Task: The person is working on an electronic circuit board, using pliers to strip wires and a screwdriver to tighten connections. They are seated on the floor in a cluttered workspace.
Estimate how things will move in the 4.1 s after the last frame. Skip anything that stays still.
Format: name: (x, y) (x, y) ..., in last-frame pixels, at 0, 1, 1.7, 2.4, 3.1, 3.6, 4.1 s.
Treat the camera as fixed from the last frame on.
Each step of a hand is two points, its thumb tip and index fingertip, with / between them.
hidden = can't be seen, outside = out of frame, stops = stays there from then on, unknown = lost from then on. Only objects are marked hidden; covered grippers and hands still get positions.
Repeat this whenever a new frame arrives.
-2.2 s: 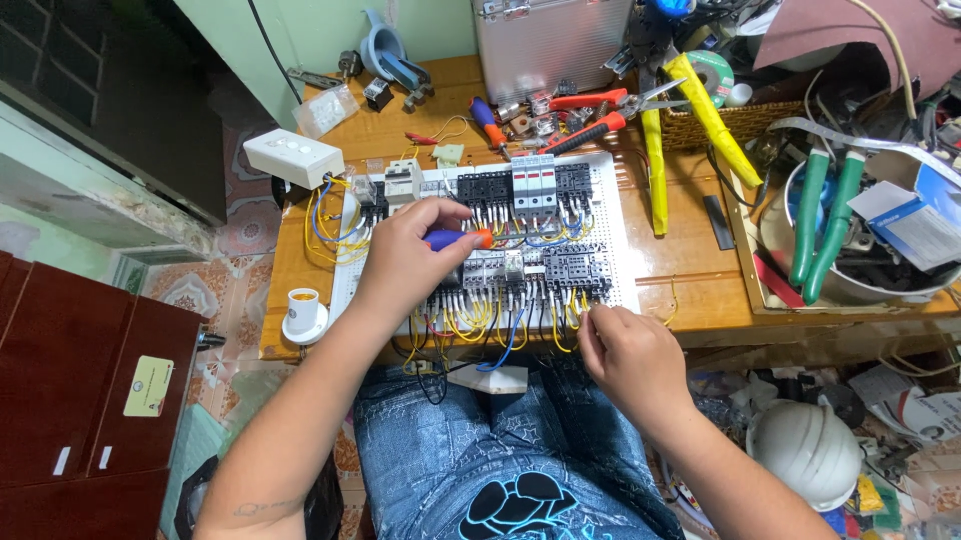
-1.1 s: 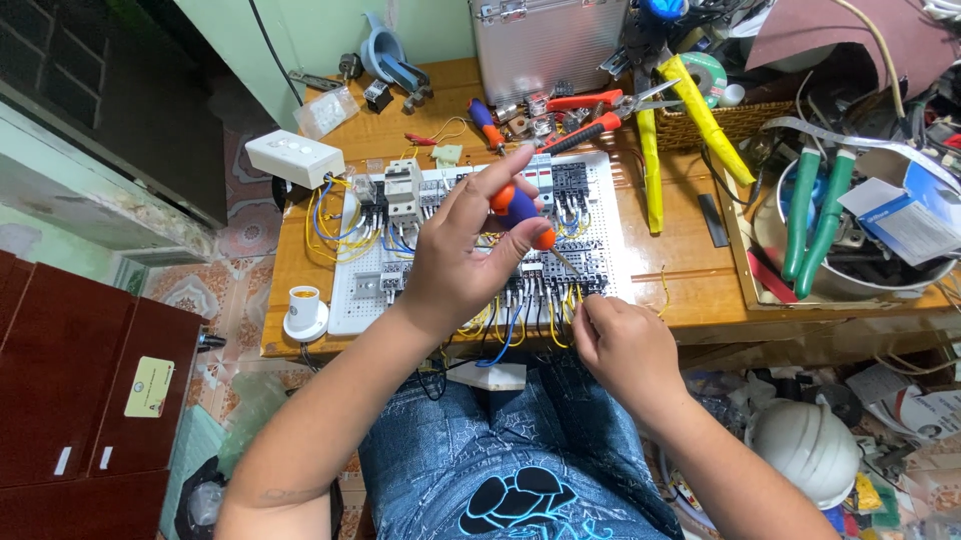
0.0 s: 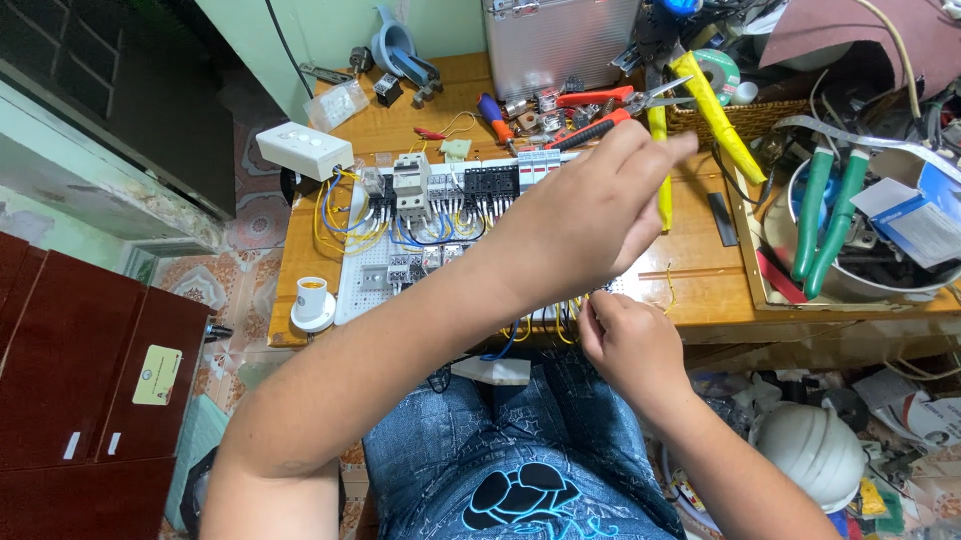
purple and orange screwdriver: hidden hidden (584, 257) hidden hidden hidden (576, 229)
left hand: (647, 209)/(689, 143) (656, 222)/(709, 168) (625, 178)/(641, 130) (620, 221)/(691, 216) (608, 251)/(601, 223) (630, 241)/(619, 263) (572, 250)/(593, 176)
right hand: (586, 308)/(611, 332) (587, 307)/(613, 332) (585, 312)/(597, 325) (589, 311)/(598, 325) (599, 306)/(603, 310) (595, 310)/(612, 315) (590, 320)/(599, 325)

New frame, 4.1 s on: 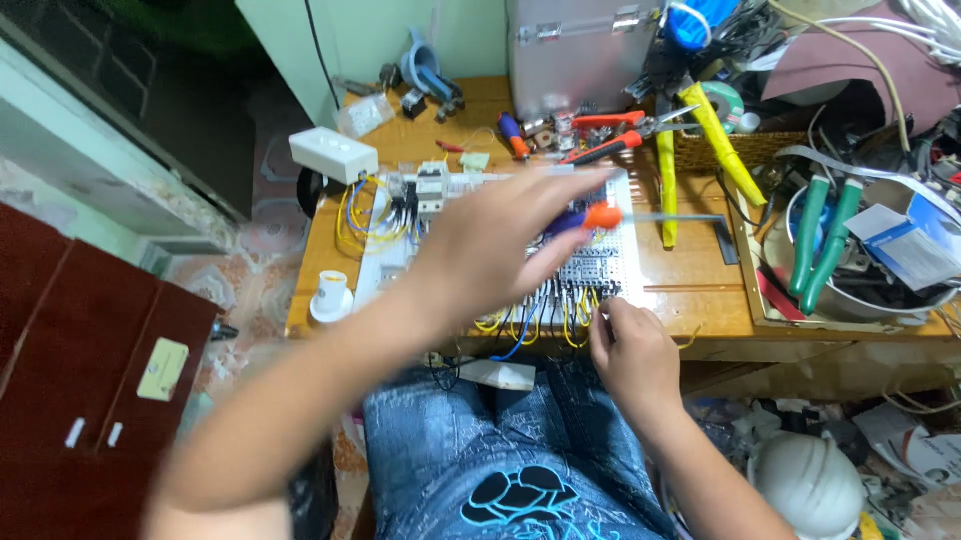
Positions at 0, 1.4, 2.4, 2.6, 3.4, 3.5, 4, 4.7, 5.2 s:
purple and orange screwdriver: (589, 219) (546, 367) (534, 363) (509, 383) (549, 272) (569, 256) (610, 234) hidden hidden
black and tan capacitor with yellow leads: hidden (595, 371) (579, 367) stops
left hand: (585, 239)/(607, 171) (586, 394)/(561, 381) (575, 384)/(552, 375) (533, 395)/(530, 377) (550, 284)/(534, 237) (576, 268)/(571, 222) (614, 238)/(645, 192) (700, 256)/(683, 218) (693, 264)/(725, 187)
right hand: (594, 319)/(603, 324) (650, 371)/(647, 352) (616, 331)/(617, 331) (613, 323)/(609, 333) (602, 322)/(602, 325) (602, 322)/(601, 327) (603, 322)/(603, 324) (605, 319)/(605, 332) (603, 320)/(605, 334)

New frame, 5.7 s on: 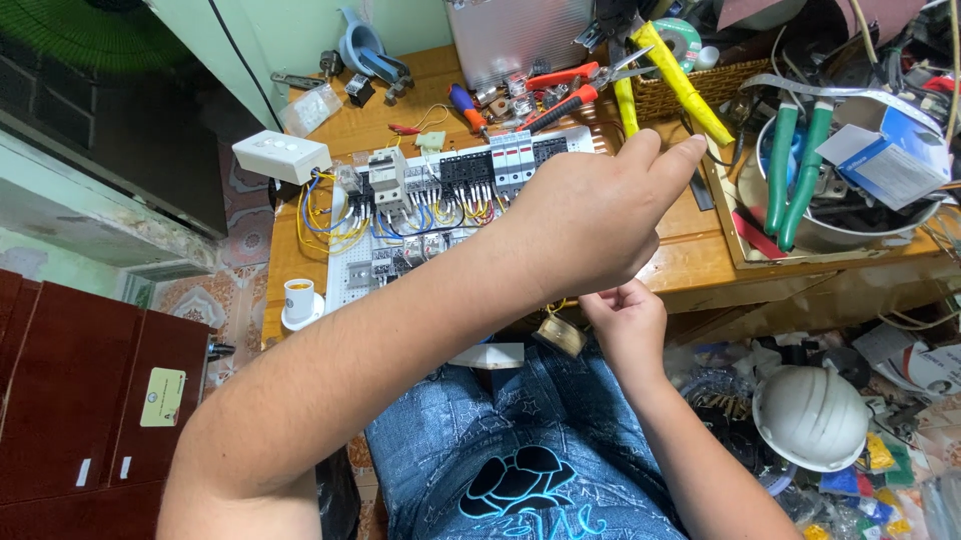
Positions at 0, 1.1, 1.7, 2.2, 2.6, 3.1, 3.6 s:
left hand: (642, 219)/(697, 140) (639, 229)/(697, 149) (631, 213)/(695, 139) (645, 193)/(638, 158) (619, 216)/(665, 142) (609, 171)/(637, 154) (592, 207)/(696, 170)
right hand: (580, 293)/(585, 297) (583, 294)/(607, 320) (582, 287)/(584, 298) stops

